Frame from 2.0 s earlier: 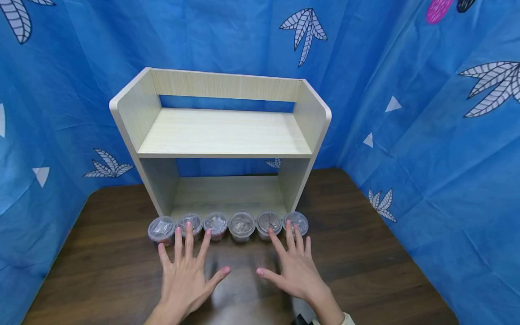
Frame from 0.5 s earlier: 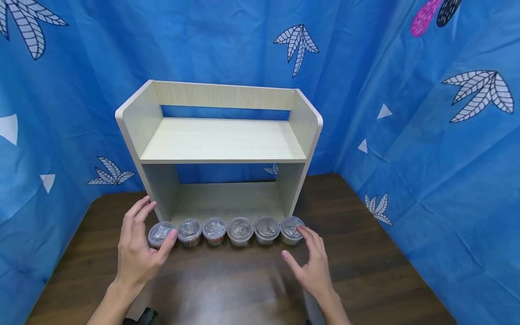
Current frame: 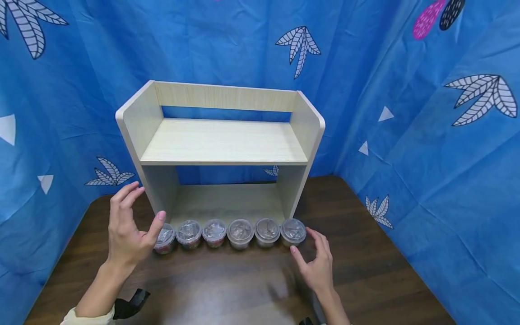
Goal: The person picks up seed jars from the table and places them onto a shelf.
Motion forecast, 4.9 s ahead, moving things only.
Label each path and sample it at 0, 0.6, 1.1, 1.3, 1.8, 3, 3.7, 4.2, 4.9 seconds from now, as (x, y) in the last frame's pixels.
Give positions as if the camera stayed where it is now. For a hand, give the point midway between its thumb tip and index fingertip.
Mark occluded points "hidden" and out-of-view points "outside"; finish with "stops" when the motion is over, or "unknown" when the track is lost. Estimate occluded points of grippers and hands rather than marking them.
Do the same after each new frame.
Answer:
left hand: (147, 202) (139, 188) (135, 178) (133, 174) (135, 166) (132, 146) (128, 132) (126, 123) (130, 115)

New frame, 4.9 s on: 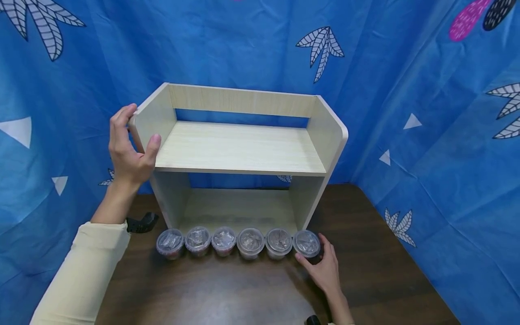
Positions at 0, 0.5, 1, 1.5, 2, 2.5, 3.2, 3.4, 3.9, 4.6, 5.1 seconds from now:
clear lidded jar of yellow seeds: (306, 245) (306, 245) (306, 245) (307, 245) (307, 244) (308, 244) (313, 242) (313, 240) (315, 237) (316, 233) (318, 227)
right hand: (309, 247) (309, 247) (309, 247) (309, 245) (309, 245) (309, 244) (313, 241) (314, 239) (316, 235) (318, 230) (319, 222)

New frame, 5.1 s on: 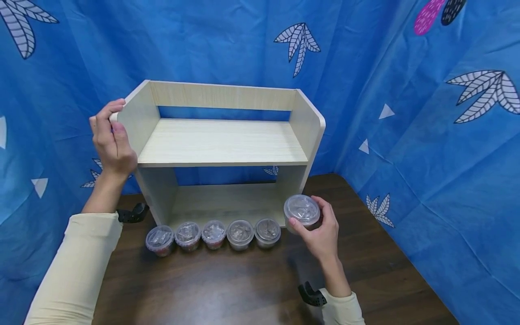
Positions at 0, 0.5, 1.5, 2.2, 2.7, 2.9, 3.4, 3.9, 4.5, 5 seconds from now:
clear lidded jar of yellow seeds: (301, 213) (299, 207) (299, 188) (296, 171) (293, 163) (293, 162) (290, 159) (290, 155) (286, 151) (283, 147)
right hand: (303, 209) (301, 202) (301, 182) (298, 166) (295, 157) (294, 155) (292, 151) (292, 148) (288, 145) (286, 142)

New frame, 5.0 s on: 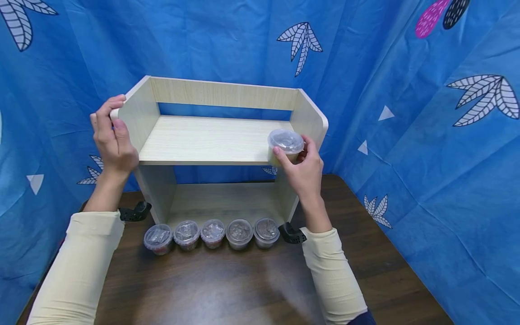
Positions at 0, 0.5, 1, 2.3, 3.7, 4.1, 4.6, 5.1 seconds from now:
right hand: (288, 142) (287, 138) (287, 136) (295, 133) (304, 156) (305, 164) (302, 175) (297, 183)

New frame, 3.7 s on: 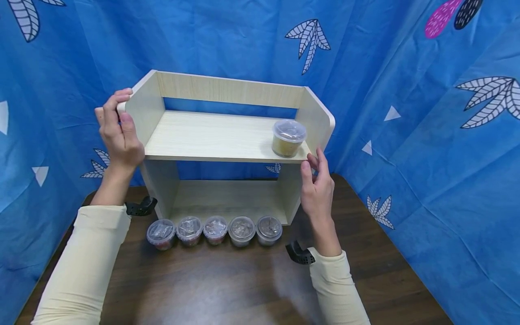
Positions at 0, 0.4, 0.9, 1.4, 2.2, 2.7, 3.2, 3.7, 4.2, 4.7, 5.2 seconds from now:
right hand: (311, 154) (312, 162) (309, 174) (303, 181) (303, 191) (302, 195) (298, 200) (294, 205) (291, 209) (288, 213) (285, 217)

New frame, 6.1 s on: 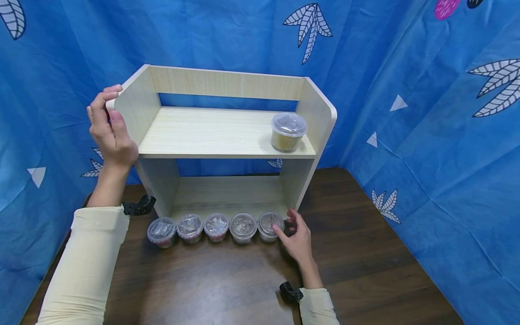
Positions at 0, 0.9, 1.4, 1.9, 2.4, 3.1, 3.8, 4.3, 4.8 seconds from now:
right hand: (282, 220) (277, 223) (276, 224) (274, 226) (273, 227) (273, 228) (276, 228) (277, 226) (278, 222)

